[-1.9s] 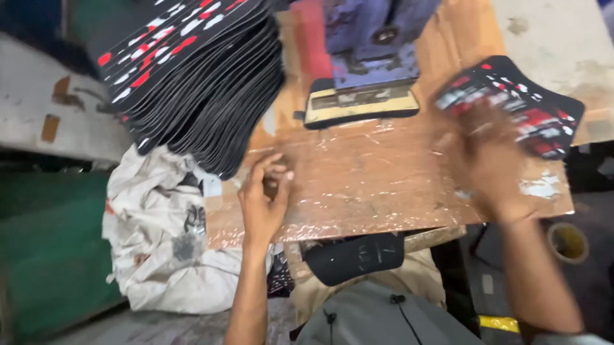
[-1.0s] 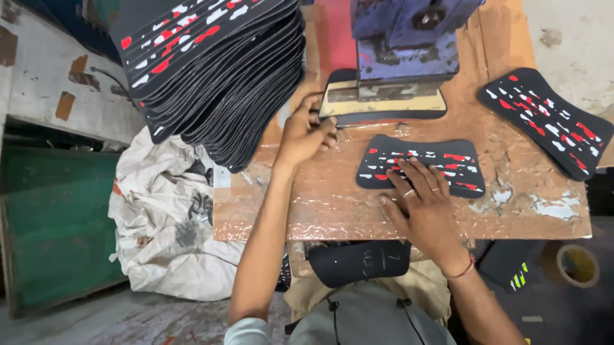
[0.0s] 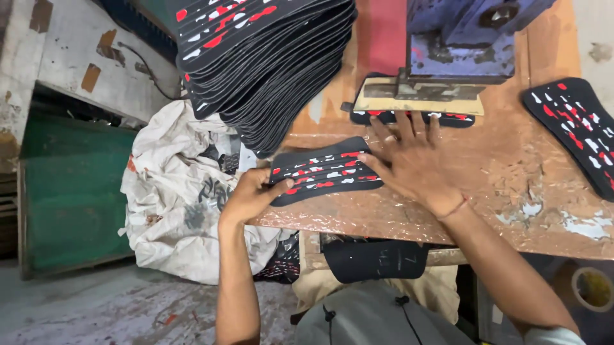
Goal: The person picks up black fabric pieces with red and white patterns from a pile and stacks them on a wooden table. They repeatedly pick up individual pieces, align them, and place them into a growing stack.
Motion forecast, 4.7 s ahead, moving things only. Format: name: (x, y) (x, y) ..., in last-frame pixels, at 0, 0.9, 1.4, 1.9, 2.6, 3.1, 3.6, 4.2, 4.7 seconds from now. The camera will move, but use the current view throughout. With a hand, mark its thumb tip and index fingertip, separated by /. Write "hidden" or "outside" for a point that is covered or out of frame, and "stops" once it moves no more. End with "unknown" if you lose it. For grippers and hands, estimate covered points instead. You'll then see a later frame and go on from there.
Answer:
black fabric piece with red and white pattern: (324, 172) (237, 8) (234, 11) (234, 11) (234, 11) (234, 11) hidden hidden hidden
black fabric piece with red and white pattern: (414, 115) (408, 120) (408, 120) (408, 120) (356, 161) (334, 185) (332, 191) (252, 7) (235, 14)
black fabric piece with red and white pattern: (579, 132) (579, 132) (548, 160) (459, 167) (484, 172) (411, 120) stops
black fabric piece with red and white pattern: hidden hidden (577, 136) (577, 136) (577, 136) (577, 136) (577, 136) (577, 136) (458, 180)
left hand: (290, 184)/(291, 183) outside (336, 162)/(331, 141) (329, 152)/(320, 124) (310, 178)/(314, 150) (302, 186)/(304, 185) (302, 190)/(304, 180) (211, 30)/(162, 1) (333, 161)/(328, 141)
right hand: (365, 159)/(375, 119) (406, 210)/(412, 181) (471, 176)/(499, 154) (413, 196)/(425, 167) (416, 224)/(440, 183) (362, 164)/(375, 127) (405, 213)/(415, 183) (433, 202)/(443, 174) (417, 206)/(439, 176)

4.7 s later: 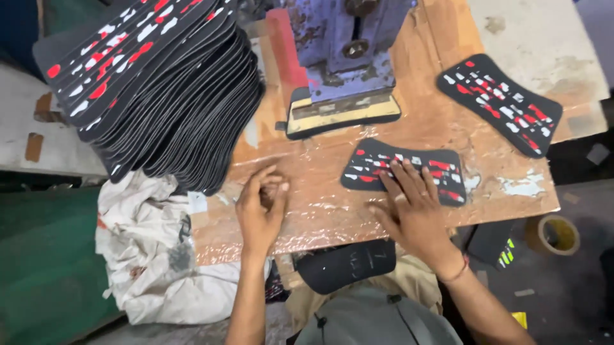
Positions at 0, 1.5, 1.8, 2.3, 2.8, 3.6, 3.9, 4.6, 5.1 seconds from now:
black fabric piece with red and white pattern: (343, 124) (288, 216) (287, 212) (203, 136) (155, 47) (121, 103) stops
black fabric piece with red and white pattern: (405, 172) (341, 129) (341, 128) (341, 128) (341, 128) (341, 128) (353, 128) (283, 198) (283, 206)
black fabric piece with red and white pattern: (500, 103) (500, 103) (500, 103) (500, 103) (478, 98) (395, 169) (398, 174) (337, 122) (339, 135)
left hand: (282, 182)/(272, 165) (265, 220)/(267, 214) (264, 222)/(265, 210) (161, 162)/(146, 156) (187, 112)/(146, 39) (292, 157)/(263, 126) (305, 136)/(295, 114) (255, 212)/(256, 211) (256, 222)/(257, 216)
right hand: (373, 207)/(384, 174) (314, 182)/(316, 141) (342, 203)/(337, 165) (361, 210)/(359, 181) (464, 124)/(490, 100) (381, 188)/(387, 175) (382, 193)/(387, 181) (314, 169)/(318, 127) (350, 214)/(349, 179)

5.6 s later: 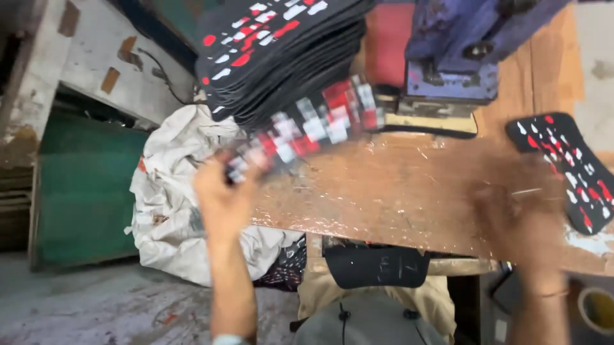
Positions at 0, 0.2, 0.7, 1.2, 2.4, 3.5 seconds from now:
black fabric piece with red and white pattern: (305, 129) (250, 10) (240, 20) (240, 20) (240, 20) hidden
black fabric piece with red and white pattern: (422, 129) (422, 129) (422, 129) (422, 129) (332, 188) (252, 13)
black fabric piece with red and white pattern: (568, 168) (555, 149) (454, 182) (457, 177) (411, 122) (411, 122)
left hand: (258, 149)/(249, 141) (209, 15)/outside (340, 166)/(334, 146) (356, 129)/(338, 98) (303, 185)/(303, 181) (231, 90)/(200, 75)
right hand: (480, 191)/(500, 170) (533, 162)/(563, 148) (427, 204)/(439, 185) (427, 200)/(439, 184) (383, 183)/(393, 145) (409, 208)/(415, 185)

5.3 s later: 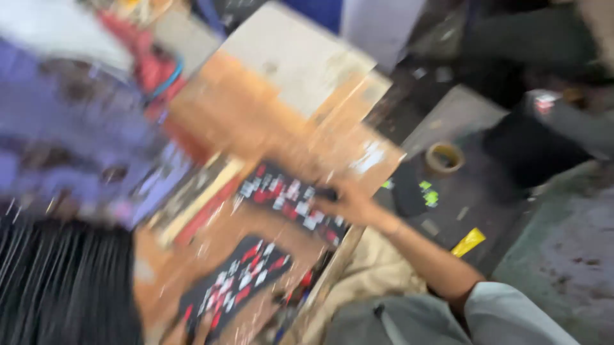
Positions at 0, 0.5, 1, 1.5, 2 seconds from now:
black fabric piece with red and white pattern: (233, 283) (122, 318) outside hidden hidden
black fabric piece with chalk-marked back: (293, 201) (287, 187) (276, 207) outside outside
tall fanned stack of black fabric pieces: (62, 283) (62, 283) (62, 283) (50, 298) (66, 262)
left hand: (204, 312)/(204, 303) outside outside outside (131, 335)/(60, 341)
right hand: (313, 200)/(309, 182) (306, 182)/(296, 161) (295, 197)/(287, 181) outside outside

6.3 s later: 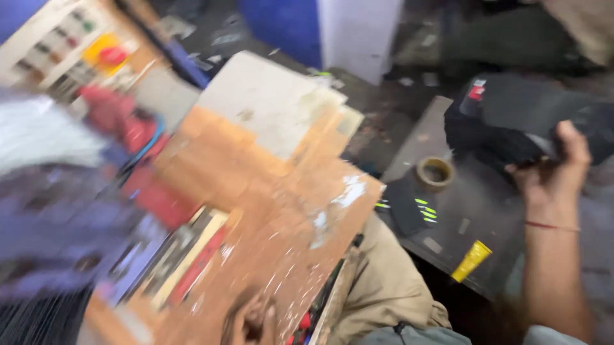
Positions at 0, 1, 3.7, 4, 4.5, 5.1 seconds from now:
stack of black fabric pieces with chalk-marked top: (532, 120) (218, 81) stops
stack of black fabric pieces with patterned top: hidden hidden (503, 103) (382, 170) (324, 192) (290, 177)
left hand: (274, 331)/(262, 321) (262, 284)/(249, 274) (241, 311)/(245, 288) (352, 275)/(310, 231) (331, 212)/(310, 190) (283, 230)/(262, 206)
right hand: (565, 127)/(548, 116) (243, 62)/(260, 57) (561, 134)/(519, 103) (434, 175)/(401, 157) (363, 229)/(368, 191) (333, 106)/(313, 98)

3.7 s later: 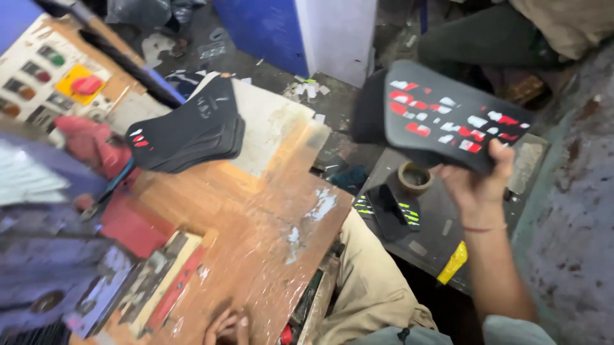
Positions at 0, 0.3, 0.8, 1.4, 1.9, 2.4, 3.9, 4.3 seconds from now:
stack of black fabric pieces with patterned top: (446, 117) (342, 189) (289, 215) (255, 204) (253, 182) (249, 138) (233, 147) (232, 147)
left hand: (229, 339)/(233, 313) (323, 295)/(284, 253) (295, 236)/(277, 214) (251, 257)/(233, 234) (239, 246)/(223, 223) (199, 201)/(205, 183) (243, 191)/(182, 201) (250, 186)/(177, 200)
right hand: (497, 143)/(462, 115) (387, 191)/(361, 174) (327, 249)/(332, 210) (287, 134)/(273, 125) (266, 118)/(262, 126) (295, 106)/(295, 107) (195, 104)/(208, 92) (192, 116)/(199, 93)

